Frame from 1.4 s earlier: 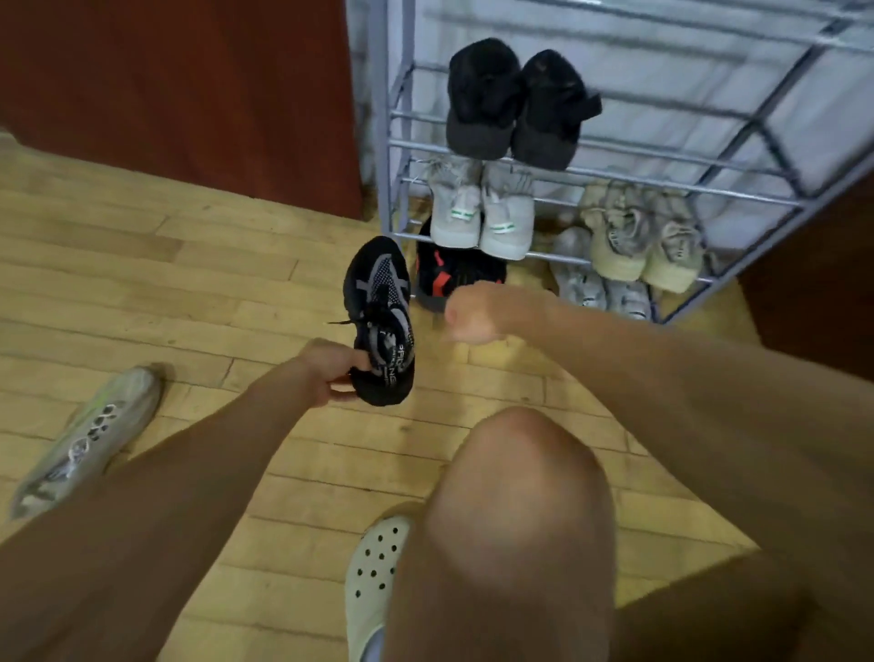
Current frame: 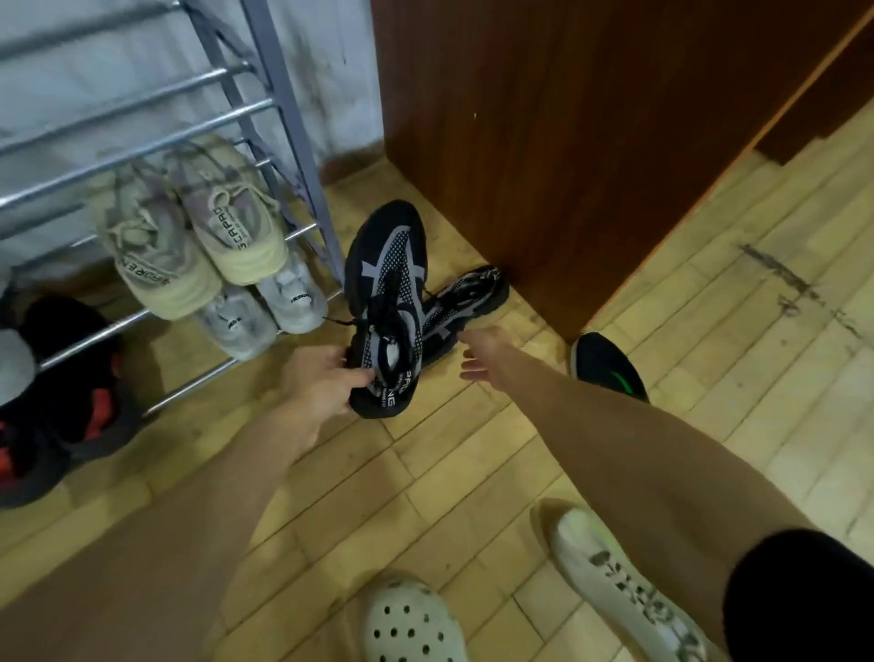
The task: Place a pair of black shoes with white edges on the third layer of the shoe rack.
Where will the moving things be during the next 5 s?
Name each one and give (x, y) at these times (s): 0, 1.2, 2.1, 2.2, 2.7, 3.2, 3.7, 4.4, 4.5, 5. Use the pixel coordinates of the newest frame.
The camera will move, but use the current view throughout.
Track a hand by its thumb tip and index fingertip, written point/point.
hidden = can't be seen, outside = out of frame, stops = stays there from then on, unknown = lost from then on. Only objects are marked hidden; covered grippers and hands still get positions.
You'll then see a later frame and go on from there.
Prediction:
black sneaker with white pattern: (386, 307) (316, 390) (277, 458) (294, 463) (264, 468) (283, 466) (216, 409) outside outside outside
black sneaker with white pattern: (457, 311) (404, 419) (387, 583) (387, 583) (345, 548) (381, 472) (378, 425) (57, 67) (52, 26) (130, 62)
left hand: (374, 376)/(372, 355) (313, 450)/(298, 432) (265, 560)/(251, 531) (285, 565)/(270, 533) (260, 560)/(243, 533) (278, 547)/(265, 523) (201, 529)/(190, 501) outside outside outside
right hand: (455, 333)/(464, 340) (450, 394)/(453, 374) (453, 506)/(465, 490) (436, 511)/(460, 485) (383, 580)/(383, 501) (424, 483)/(433, 448) (448, 454)/(439, 409) (173, 148)/(167, 138) (140, 94)/(136, 83) (168, 65)/(171, 74)

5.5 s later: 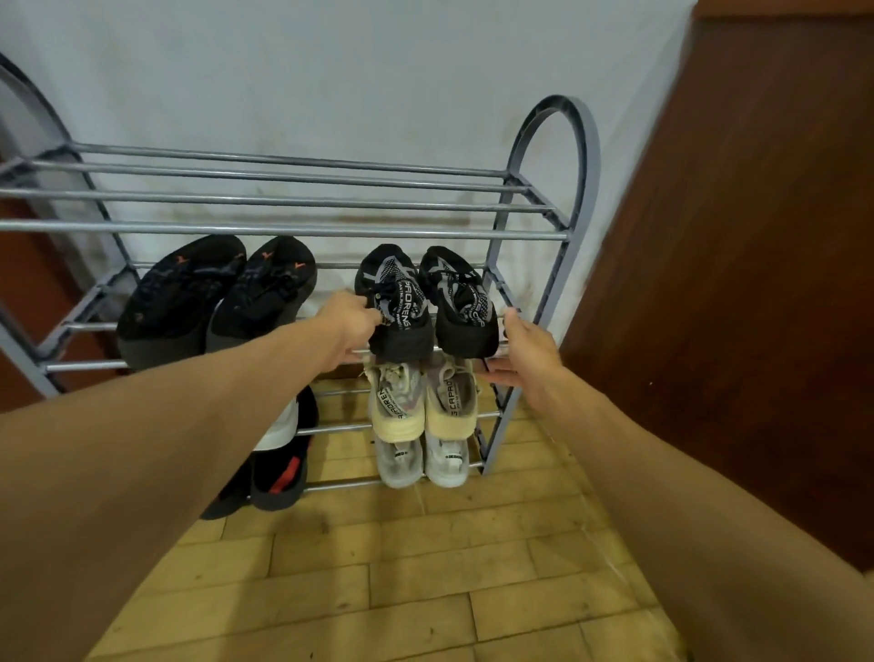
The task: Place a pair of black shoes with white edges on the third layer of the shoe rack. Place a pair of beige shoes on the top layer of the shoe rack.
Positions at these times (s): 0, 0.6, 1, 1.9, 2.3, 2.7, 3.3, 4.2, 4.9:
beige sneaker with lime stripe: outside outside outside outside (91, 474) outside outside outside outside
left hand: (381, 315)/(381, 314) outside outside outside outside outside outside outside outside
right hand: (506, 317)/(497, 325) outside outside outside (102, 607)/(151, 526) outside outside outside outside

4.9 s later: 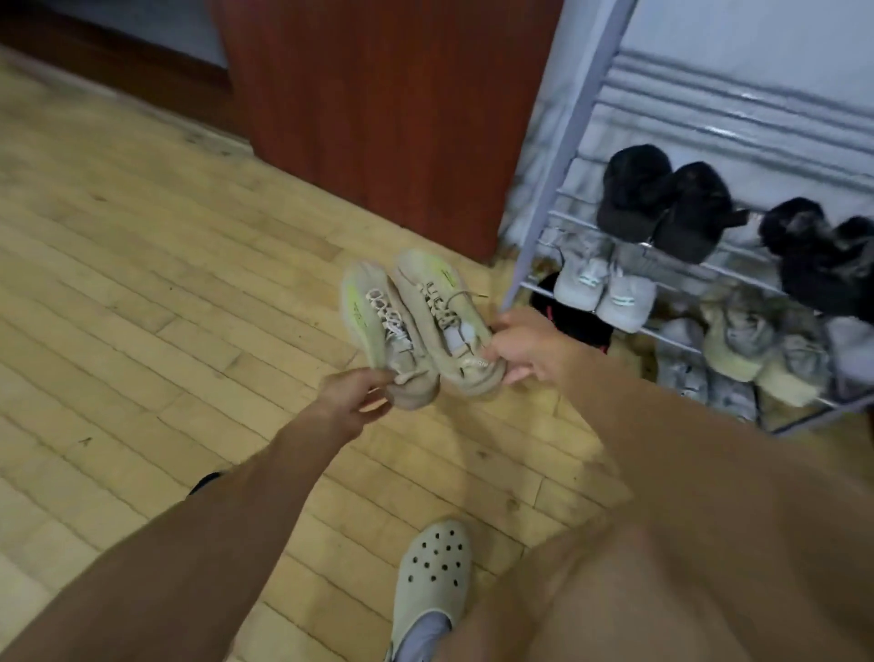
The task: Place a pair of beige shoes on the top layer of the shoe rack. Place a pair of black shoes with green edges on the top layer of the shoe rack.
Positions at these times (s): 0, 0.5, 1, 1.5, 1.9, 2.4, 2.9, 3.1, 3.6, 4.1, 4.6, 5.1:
beige sneaker with lime stripe: (447, 321) (790, 110) (785, 88) (762, 108) (753, 98) stops
beige sneaker with lime stripe: (388, 333) (665, 76) (720, 36) (695, 78) stops
black sneaker with green accents: (205, 482) (205, 482) (205, 482) (205, 482) (205, 482) (205, 482) (205, 482) (160, 574) (233, 513) (655, 294) outside outside
left hand: (398, 381)/(390, 377) (648, 134)/(625, 122) (722, 49)/(705, 33) (697, 62)/(685, 81) (612, 75)/(604, 81) (249, 445)/(261, 431) (173, 635)/(149, 659) (198, 636)/(187, 660) (269, 536)/(264, 551) (571, 387)/(582, 390) outside outside
right hand: (482, 354)/(479, 341) (847, 196)/(843, 179) (846, 88)/(835, 90) (830, 94)/(809, 112) (698, 145)/(683, 141) (306, 483)/(314, 460) (301, 547)/(306, 530) (319, 549)/(324, 538) (351, 507)/(363, 498) (675, 361)/(670, 344) outside outside

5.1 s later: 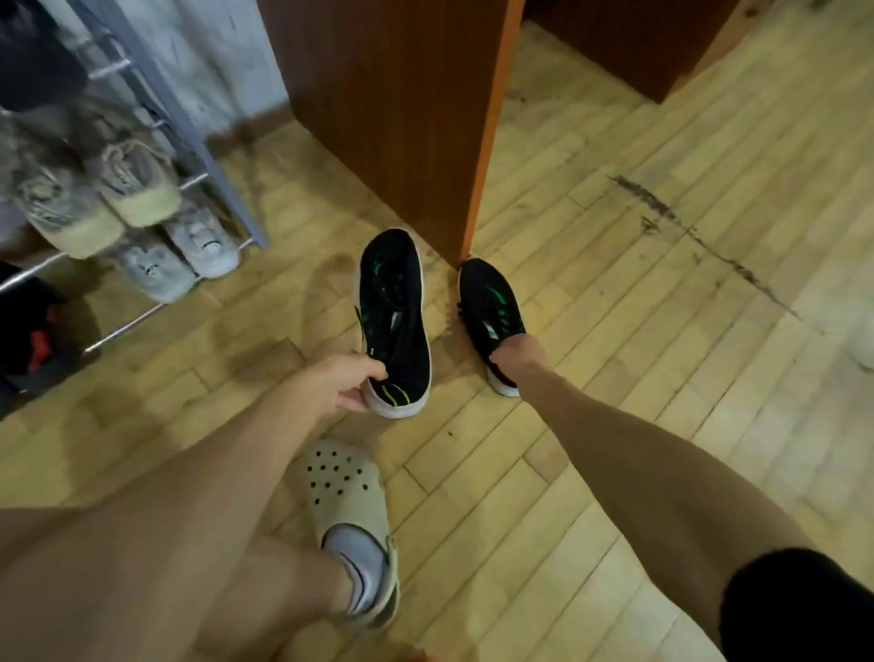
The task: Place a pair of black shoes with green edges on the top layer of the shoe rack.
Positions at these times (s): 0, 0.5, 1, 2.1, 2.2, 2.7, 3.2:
black sneaker with green accents: (392, 322) (383, 342) (374, 363) outside outside outside outside
black sneaker with green accents: (490, 321) (493, 326) (466, 406) (220, 111) outside outside outside
left hand: (388, 378)/(380, 369) (388, 398)/(383, 392) (371, 425)/(365, 417) outside outside outside outside
right hand: (496, 352)/(498, 355) (499, 386)/(491, 370) (471, 467)/(494, 458) (285, 204)/(281, 189) (176, 92)/(180, 75) outside outside

